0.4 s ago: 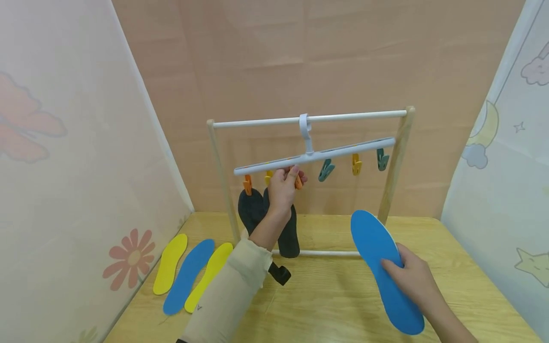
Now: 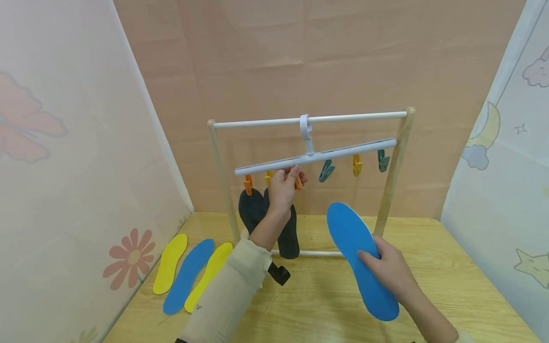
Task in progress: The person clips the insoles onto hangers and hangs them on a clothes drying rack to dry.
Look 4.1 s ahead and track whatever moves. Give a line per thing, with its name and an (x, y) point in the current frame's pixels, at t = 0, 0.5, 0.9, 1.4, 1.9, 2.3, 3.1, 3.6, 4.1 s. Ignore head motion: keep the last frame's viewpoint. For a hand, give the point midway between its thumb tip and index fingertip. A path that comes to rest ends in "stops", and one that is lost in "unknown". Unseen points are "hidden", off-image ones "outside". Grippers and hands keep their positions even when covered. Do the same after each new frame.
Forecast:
blue insole: (362, 260) (343, 250) (333, 242) (327, 238) (323, 234) (321, 233) (318, 231) (314, 230) (313, 231)
left hand: (302, 166) (302, 167) (303, 168) (303, 168) (302, 168) (304, 168) (305, 199) (315, 237) (319, 254)
right hand: (366, 252) (347, 243) (338, 237) (332, 233) (328, 229) (327, 229) (325, 228) (325, 235) (384, 197)

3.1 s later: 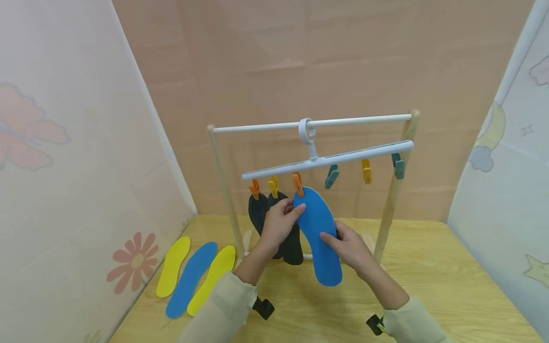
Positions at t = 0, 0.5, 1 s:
left hand: (307, 203) (317, 242) (321, 258)
right hand: (327, 232) (327, 239) (387, 201)

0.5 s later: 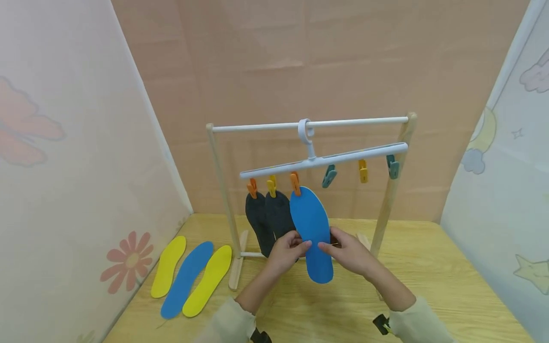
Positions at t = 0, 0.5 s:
left hand: (314, 242) (319, 258)
right hand: (324, 239) (384, 201)

